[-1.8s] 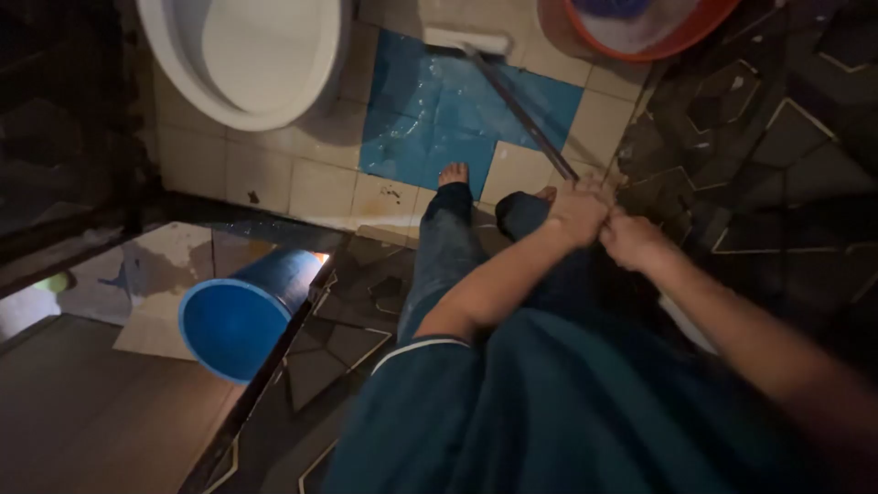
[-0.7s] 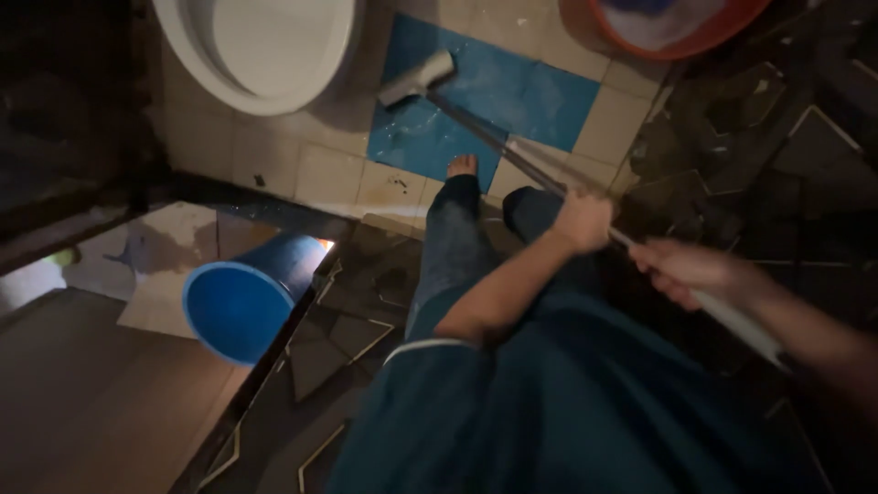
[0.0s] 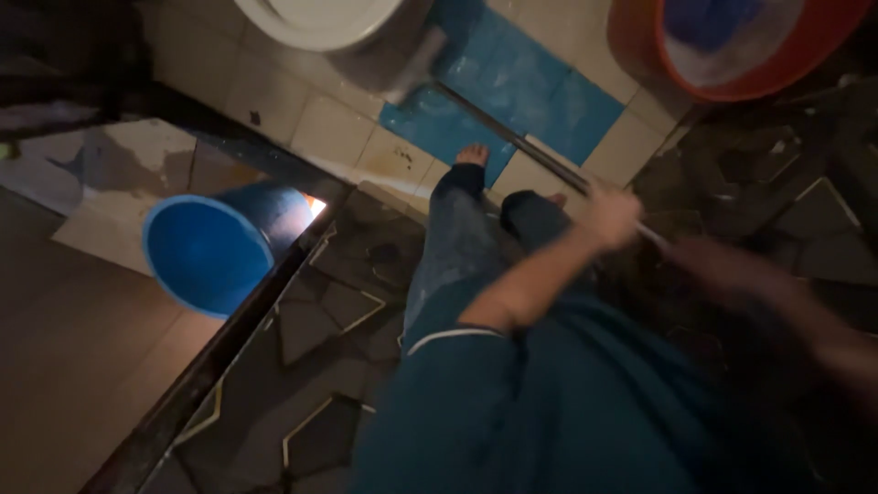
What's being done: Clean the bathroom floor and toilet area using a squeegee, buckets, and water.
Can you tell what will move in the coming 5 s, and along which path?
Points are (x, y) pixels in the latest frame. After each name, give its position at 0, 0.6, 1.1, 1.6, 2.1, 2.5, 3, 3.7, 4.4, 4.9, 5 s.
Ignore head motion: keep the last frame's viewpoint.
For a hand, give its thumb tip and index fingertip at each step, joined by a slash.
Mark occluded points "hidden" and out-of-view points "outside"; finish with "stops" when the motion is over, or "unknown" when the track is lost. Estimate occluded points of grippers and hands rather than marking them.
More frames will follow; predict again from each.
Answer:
long-handled floor squeegee brush: (551, 165) (589, 153) (546, 59) (480, 111) (489, 81) (463, 112) (422, 72) (447, 81) (479, 118) (483, 151) (485, 168)
left hand: (624, 223)/(618, 222) (622, 232)/(622, 231) (554, 159)/(559, 169) (460, 239)/(472, 235) (452, 197)/(453, 232) (417, 235)/(426, 225) (403, 209)/(416, 194) (428, 216)/(433, 200) (439, 245)/(435, 232) (431, 260)/(430, 241) (425, 278)/(427, 265)
right hand: (652, 244)/(650, 251) (645, 262)/(639, 287) (526, 126)/(535, 122) (458, 183)/(466, 163) (466, 126)/(464, 146) (434, 165)/(430, 175) (416, 147)/(431, 144) (429, 182)/(421, 173) (451, 166)/(466, 170) (450, 182)/(458, 186) (449, 202)/(449, 217)

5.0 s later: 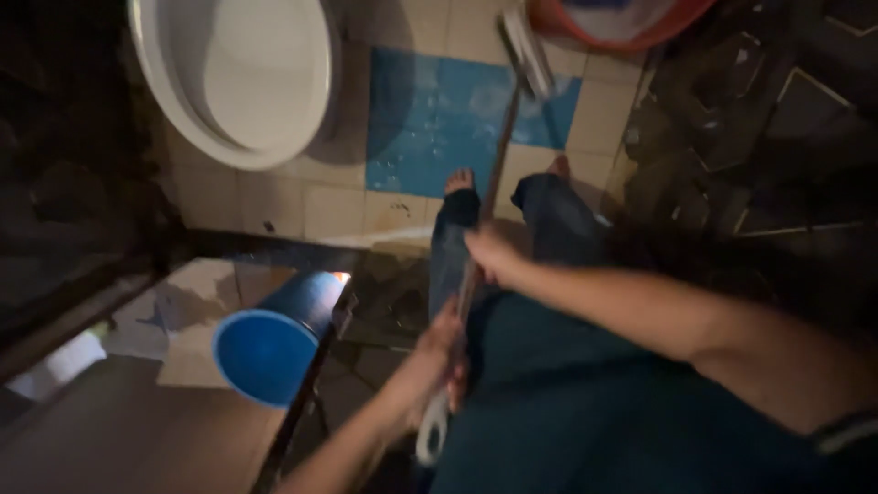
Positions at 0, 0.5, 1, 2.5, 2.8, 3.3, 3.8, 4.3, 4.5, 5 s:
long-handled floor squeegee brush: (490, 195) (489, 242) (456, 129) (530, 210) (489, 222) (497, 220) (492, 231) (502, 220) (512, 223) (476, 228)
left hand: (452, 318)/(454, 302) (443, 347)/(450, 336) (526, 253)/(566, 284) (589, 197)/(579, 187) (564, 208)/(553, 207) (570, 199)/(562, 200) (577, 207)/(568, 209) (578, 202)/(576, 200) (581, 205)/(579, 203) (547, 208)/(545, 210)
right hand: (467, 234)/(472, 248) (467, 266)/(473, 272) (493, 182)/(499, 184) (602, 214)/(582, 189) (567, 222)/(556, 206) (563, 229)/(548, 206) (559, 240)/(536, 228) (596, 228)/(585, 216) (593, 222)/(588, 213) (593, 235)/(570, 212)

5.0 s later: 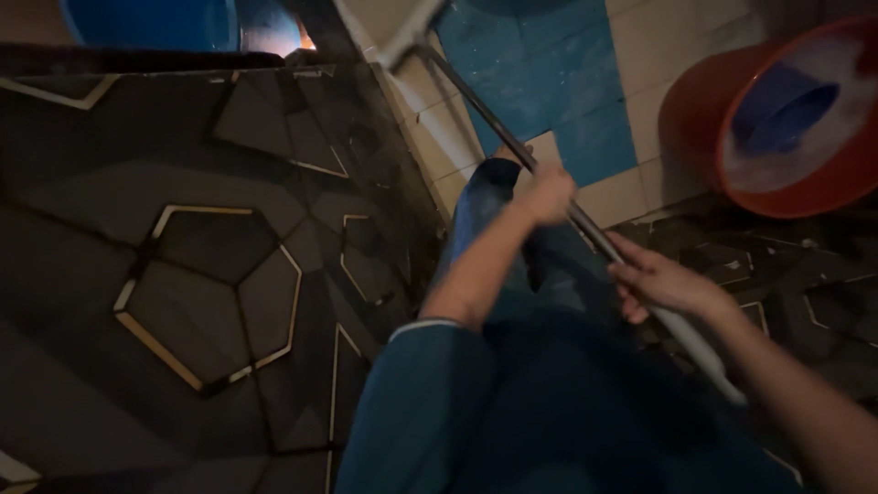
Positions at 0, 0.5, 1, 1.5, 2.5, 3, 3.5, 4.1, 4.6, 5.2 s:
long-handled floor squeegee brush: (521, 154) (485, 147) (494, 138) (537, 156) (575, 163) (769, 185) outside outside outside outside
purple plastic water dipper: (785, 113) (785, 113) (785, 113) (785, 113) (785, 113) (785, 113) (785, 113) (785, 113) (810, 121) (844, 168)
left hand: (564, 209)/(560, 207) (525, 183)/(526, 181) (529, 171)/(529, 155) (550, 211)/(548, 199) (572, 224)/(567, 220) (640, 234)/(640, 220) (697, 256)/(719, 245) (784, 225)/(773, 208) (787, 168)/(785, 125) (728, 170)/(738, 111)
right hand: (604, 264)/(598, 232) (568, 259)/(566, 227) (582, 246)/(579, 213) (605, 281)/(606, 253) (628, 302)/(622, 275) (698, 298)/(695, 283) (732, 281)/(724, 287) (764, 176)/(766, 169) (808, 148)/(844, 145) (812, 186)/(856, 172)

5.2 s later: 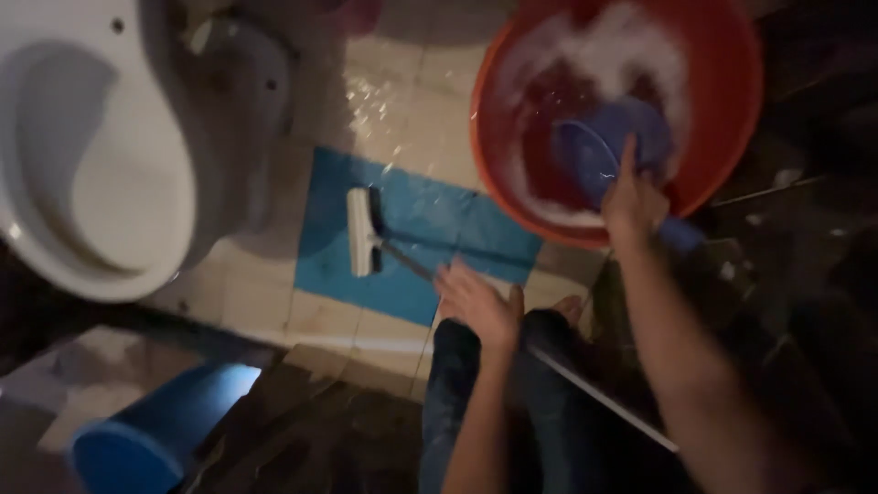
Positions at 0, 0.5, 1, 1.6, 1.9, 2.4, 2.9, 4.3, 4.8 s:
long-handled floor squeegee brush: (535, 351) (507, 377) (485, 314) stops
purple plastic water dipper: (613, 151) (587, 125) (425, 258) outside outside outside (212, 361) (484, 263) outside
left hand: (517, 284)/(455, 256) (561, 360)/(511, 334) (487, 297)/(507, 292) (11, 365)/(43, 367) (119, 333)/(128, 331) outside (217, 333)/(220, 328) (462, 296)/(444, 262) (57, 280)/(68, 235)
right hand: (617, 182)/(636, 129) (623, 154)/(623, 141) (487, 303)/(488, 262) outside outside outside (276, 427)/(302, 369) (536, 331)/(551, 262) (26, 317)/outside

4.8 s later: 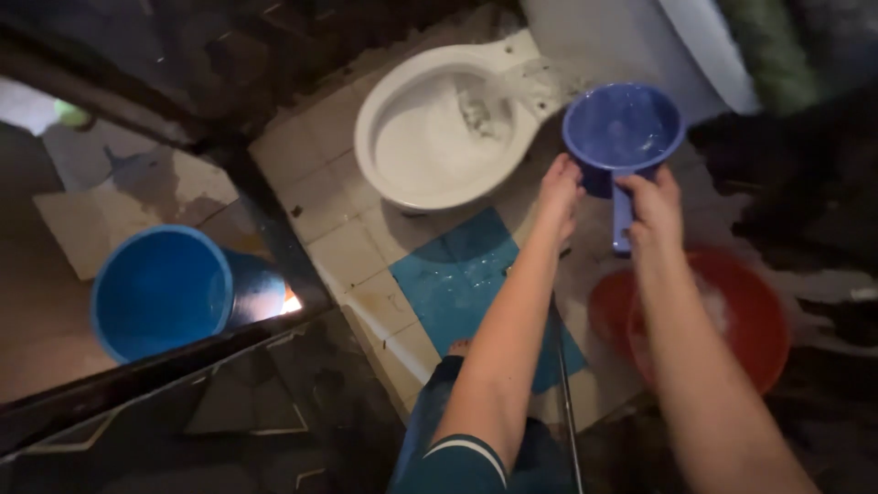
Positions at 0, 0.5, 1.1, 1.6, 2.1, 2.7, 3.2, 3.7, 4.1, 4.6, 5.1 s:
long-handled floor squeegee brush: (562, 357) (562, 357) (562, 357) (565, 375) (469, 409) (334, 386) (255, 306) (219, 250) (228, 290) (219, 245) (182, 237)
purple plastic water dipper: (623, 137) (511, 203) (465, 232) (434, 278) (355, 325) (267, 320) (166, 250) (164, 240) (163, 241) (157, 248) (163, 278)
left hand: (573, 166)/(569, 154) (480, 216)/(482, 211) (486, 262)/(493, 262) (427, 311)/(436, 319) (370, 355)/(375, 364) (299, 339)/(258, 354) (214, 288)/(156, 272) (210, 281)/(157, 257) (210, 284)/(154, 258) (207, 290)/(150, 270) (214, 307)/(155, 307)
right hand: (621, 178)/(634, 153) (518, 251)/(545, 214) (469, 272)/(485, 243) (589, 462)/(595, 487) (523, 493)/(529, 484) (370, 409)/(375, 419) (296, 341)/(297, 347) (260, 271)/(266, 278) (273, 321)/(276, 320) (261, 277)/(267, 280) (224, 266)/(230, 257)

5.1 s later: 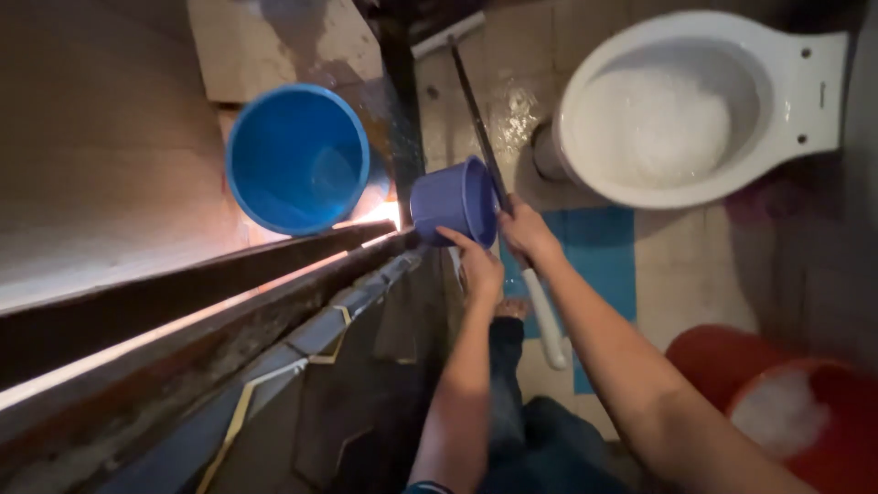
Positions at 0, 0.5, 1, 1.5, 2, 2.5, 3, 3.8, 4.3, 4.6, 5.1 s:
long-handled floor squeegee brush: (494, 172) (544, 211) (516, 215) (508, 224) (498, 188) (487, 208) (488, 210) (626, 371) (712, 415) (698, 406) (724, 423)
purple plastic water dipper: (454, 204) (470, 223) (475, 234) (485, 238) (480, 258) (488, 267) (493, 287) (555, 353) (599, 362) (580, 342) (605, 368)
left hand: (490, 257)/(438, 232) (501, 275)/(451, 248) (503, 280)/(452, 256) (515, 267)/(467, 264) (506, 282)/(464, 277) (482, 283)/(498, 298) (512, 305)/(462, 304) (582, 364)/(561, 360) (620, 385)/(568, 373) (608, 373)/(561, 371) (626, 387)/(623, 387)
right hand: (504, 213)/(506, 204) (586, 270)/(565, 261) (552, 258)/(531, 252) (522, 279)/(517, 292) (527, 228)/(518, 236) (513, 301)/(501, 312) (511, 277)/(502, 295) (712, 467)/(706, 465) outside outside outside

